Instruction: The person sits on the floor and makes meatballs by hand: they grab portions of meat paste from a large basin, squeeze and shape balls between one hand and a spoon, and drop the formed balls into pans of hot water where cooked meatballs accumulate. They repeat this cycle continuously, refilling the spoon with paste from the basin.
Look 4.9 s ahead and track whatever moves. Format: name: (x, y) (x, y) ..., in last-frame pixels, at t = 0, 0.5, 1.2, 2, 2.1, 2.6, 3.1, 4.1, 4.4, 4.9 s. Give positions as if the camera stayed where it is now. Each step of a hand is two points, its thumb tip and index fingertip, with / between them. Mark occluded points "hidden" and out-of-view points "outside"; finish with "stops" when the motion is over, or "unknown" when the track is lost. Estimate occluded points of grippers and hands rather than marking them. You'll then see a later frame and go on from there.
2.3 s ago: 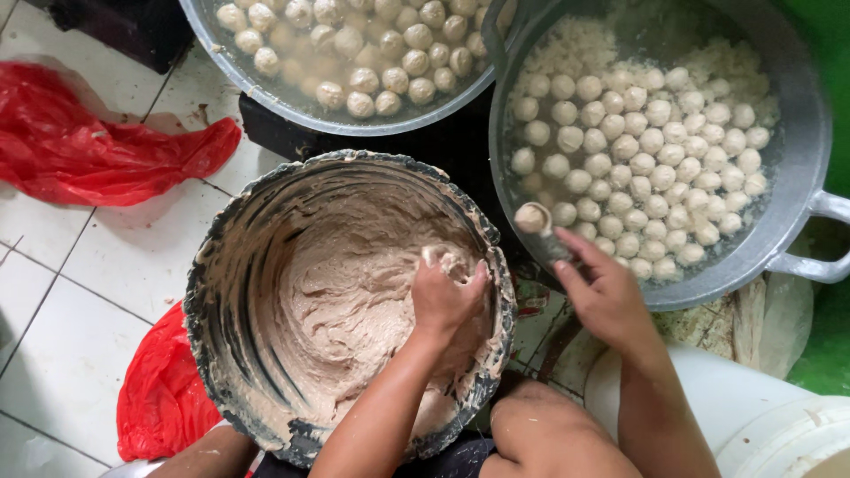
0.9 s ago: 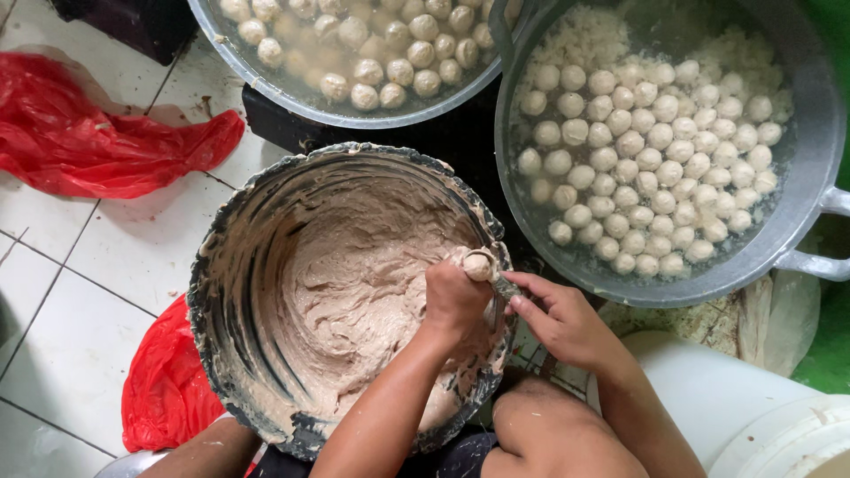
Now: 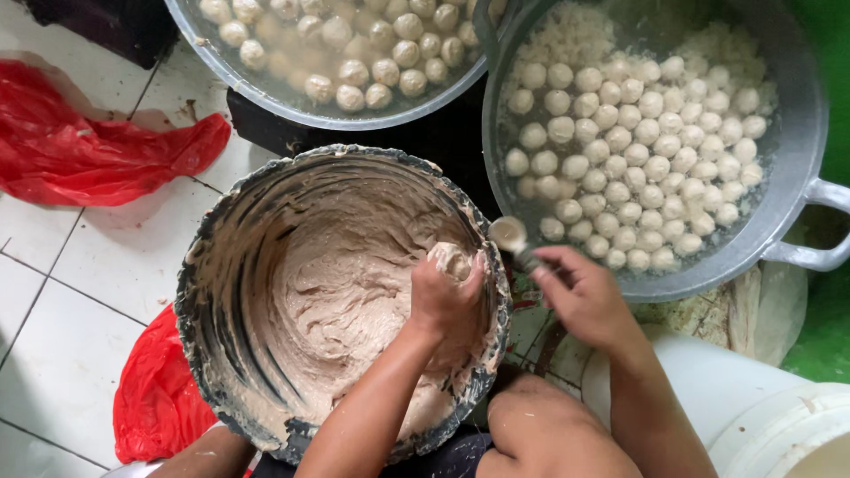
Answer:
small metal spoon: (518, 247) (496, 272) (490, 276) (494, 272) (490, 274) (555, 209) (493, 271) (495, 272) (544, 236) (604, 225)
handful of meat paste: (449, 260) (426, 253) (457, 261) (454, 261) (454, 260) (429, 238) (453, 259) (457, 256) (396, 236) (424, 242)
left hand: (478, 260)/(467, 262) (477, 262)/(458, 259) (485, 263)/(478, 263) (487, 257)/(476, 264) (483, 263)/(476, 265) (462, 235)/(440, 246) (483, 262)/(471, 263) (485, 260)/(479, 260) (454, 239)/(410, 229) (455, 223)/(441, 249)
right hand: (539, 274)/(533, 257) (519, 292)/(504, 270) (512, 298)/(500, 273) (516, 291)/(505, 265) (510, 295)/(499, 271) (566, 236)/(570, 206) (518, 294)/(509, 268) (518, 294)/(507, 264) (552, 266)/(550, 233) (588, 234)/(600, 205)

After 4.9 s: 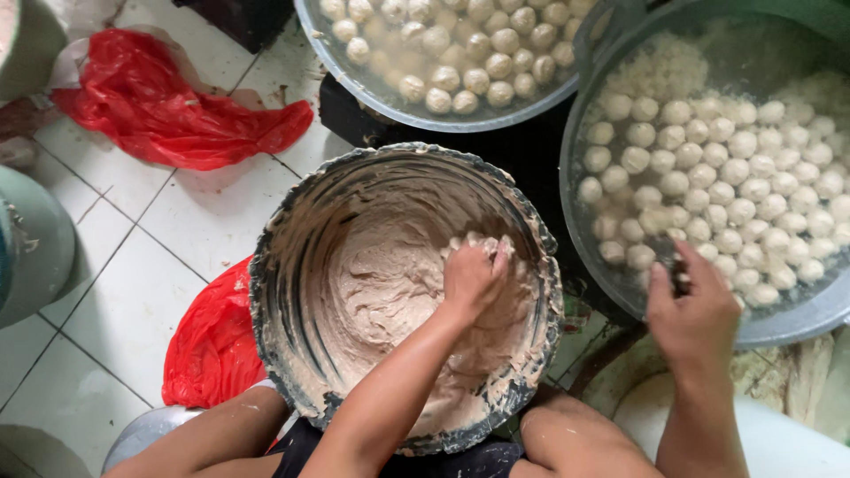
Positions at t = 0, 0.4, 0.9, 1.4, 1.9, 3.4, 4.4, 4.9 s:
small metal spoon: (671, 260) (541, 284) (610, 257) (544, 296) (628, 258) (551, 294) (538, 298) (601, 238)
handful of meat paste: (478, 248) (504, 268) (488, 262) (506, 271) (494, 270) (507, 275) (503, 277) (420, 239)
left hand: (513, 235)/(493, 258) (536, 277)/(521, 276) (521, 270)/(499, 277) (530, 279)/(527, 281) (526, 276)/(508, 279) (539, 282)/(525, 283) (529, 287)/(528, 286) (459, 235)/(426, 252)
right hand: (652, 266)/(670, 239) (565, 317)/(560, 285) (614, 289)/(623, 250) (561, 318)/(553, 286) (630, 291)/(642, 254) (573, 321)/(567, 292) (556, 328)/(548, 294) (606, 267)/(614, 233)

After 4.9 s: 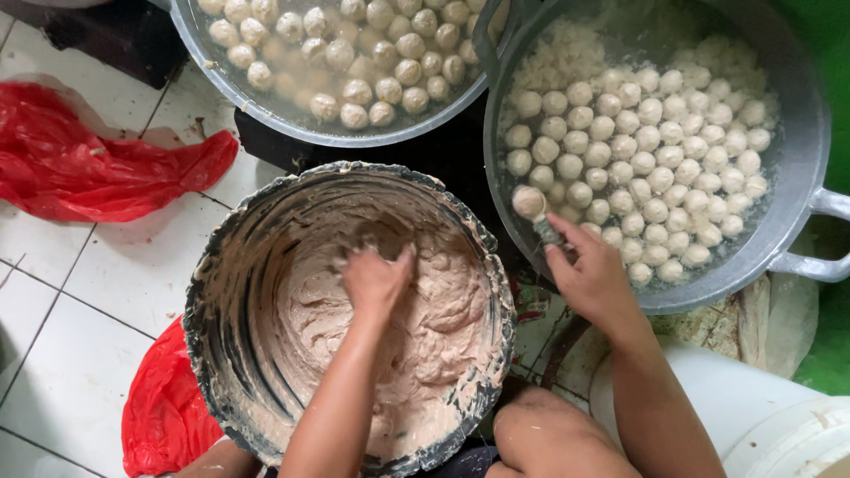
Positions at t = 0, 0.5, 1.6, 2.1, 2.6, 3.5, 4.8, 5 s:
small metal spoon: (541, 222) (537, 242) (497, 281) (547, 244) (499, 287) (533, 263) (504, 287) (574, 238)
handful of meat paste: (372, 251) (451, 266) (454, 268) (445, 270) (463, 271) (458, 268) (457, 263) (380, 231)
left hand: (409, 240)/(380, 262) (482, 264)/(467, 273) (483, 268)/(478, 273) (477, 272)/(459, 272) (492, 275)/(485, 277) (490, 267)/(475, 272) (489, 270)/(474, 269) (435, 225)/(405, 230)
right hand: (550, 249)/(552, 215) (549, 272)/(548, 257) (520, 302)/(510, 275) (558, 271)/(557, 232) (520, 308)/(504, 275) (554, 289)/(544, 261) (527, 308)/(511, 278) (573, 267)/(578, 230)

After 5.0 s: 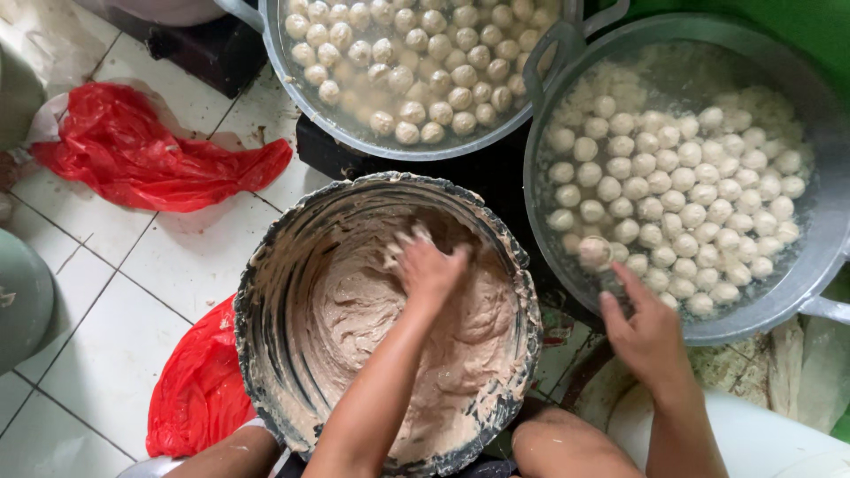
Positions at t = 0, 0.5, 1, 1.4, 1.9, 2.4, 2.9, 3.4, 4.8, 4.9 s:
small metal spoon: (604, 270) (594, 261) (518, 312) (593, 275) (521, 320) (591, 279) (517, 314) (565, 254) (582, 261) (581, 269)
handful of meat paste: (414, 246) (468, 270) (488, 286) (476, 285) (486, 297) (473, 292) (481, 295) (360, 260) (475, 285) (477, 290)
left hand: (467, 245)/(437, 248) (498, 270)/(485, 276) (510, 299)/(502, 293) (504, 289)/(491, 290) (513, 309)/(511, 311) (500, 294)/(489, 293) (509, 300)/(502, 302) (396, 254)/(375, 278) (505, 286)/(491, 292) (505, 287)/(491, 298)
right hand: (601, 298)/(608, 263) (601, 291)/(599, 273) (537, 335)/(523, 305) (598, 305)/(603, 269) (541, 344)/(527, 313) (599, 312)/(605, 277) (538, 340)/(526, 310) (570, 288)/(567, 256) (597, 292)/(598, 266) (588, 301)/(584, 278)

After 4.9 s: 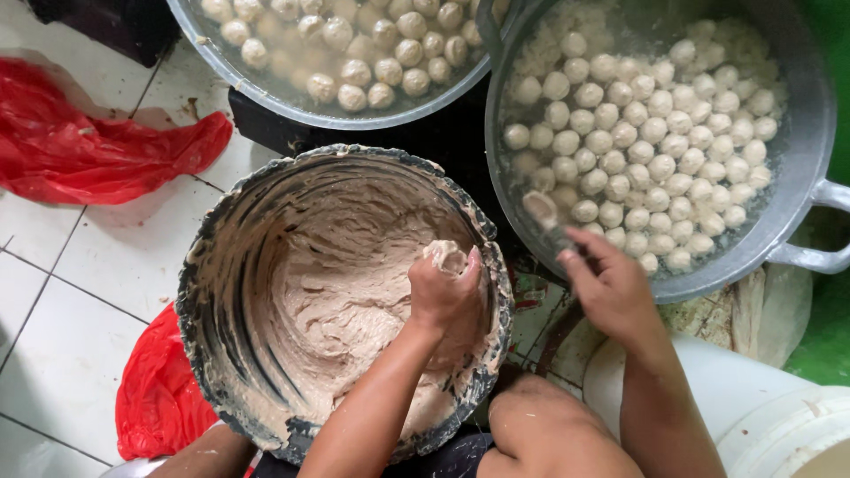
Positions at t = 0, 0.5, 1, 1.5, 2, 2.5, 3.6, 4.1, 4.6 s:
small metal spoon: (551, 227) (490, 279) (545, 232) (499, 279) (554, 238) (488, 273) (491, 285) (594, 239) (499, 286)
handful of meat paste: (446, 258) (441, 254) (447, 263) (436, 258) (445, 265) (429, 261) (457, 260) (447, 263) (460, 265)
left hand: (475, 251)/(462, 264) (482, 260)/(466, 258) (478, 258)/(467, 265) (486, 269)/(463, 270) (476, 259)/(466, 262) (469, 275)/(452, 274) (485, 269)/(477, 267) (475, 260)/(465, 266) (475, 277)/(477, 271)
right hand: (559, 259)/(554, 235) (515, 302)/(496, 277) (557, 264)/(552, 234) (523, 303)/(506, 275) (562, 269)/(560, 238) (512, 298)/(495, 272) (513, 307)/(502, 288) (591, 274)/(596, 245) (521, 311)/(506, 277)

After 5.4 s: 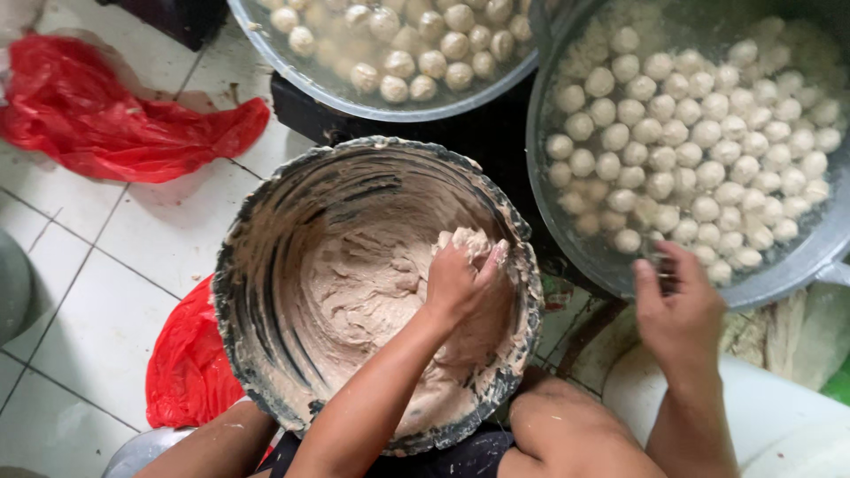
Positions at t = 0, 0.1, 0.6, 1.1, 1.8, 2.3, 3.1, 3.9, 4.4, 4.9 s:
small metal spoon: (657, 259) (587, 259) (526, 291) (591, 260) (624, 254) (574, 273) (610, 249) (521, 296) (616, 252) (522, 296)
handful of meat paste: (466, 244) (475, 256) (485, 261) (478, 267) (381, 212) (474, 259) (462, 256) (489, 268) (474, 267) (485, 267)
left hand: (498, 246)/(489, 249) (509, 262)/(498, 263) (511, 278)/(497, 272) (512, 266)/(501, 278) (428, 191)/(387, 189) (505, 264)/(492, 269) (500, 273)/(469, 258) (513, 282)/(503, 277) (508, 266)/(493, 268) (512, 278)/(502, 279)
right hand: (640, 263)/(659, 243) (600, 289)/(599, 269) (549, 319)/(535, 287) (599, 294)/(599, 259) (620, 288)/(635, 246) (591, 303)/(582, 275) (612, 279)/(616, 242) (545, 321)/(533, 298) (615, 287)/(616, 257) (545, 322)/(530, 297)

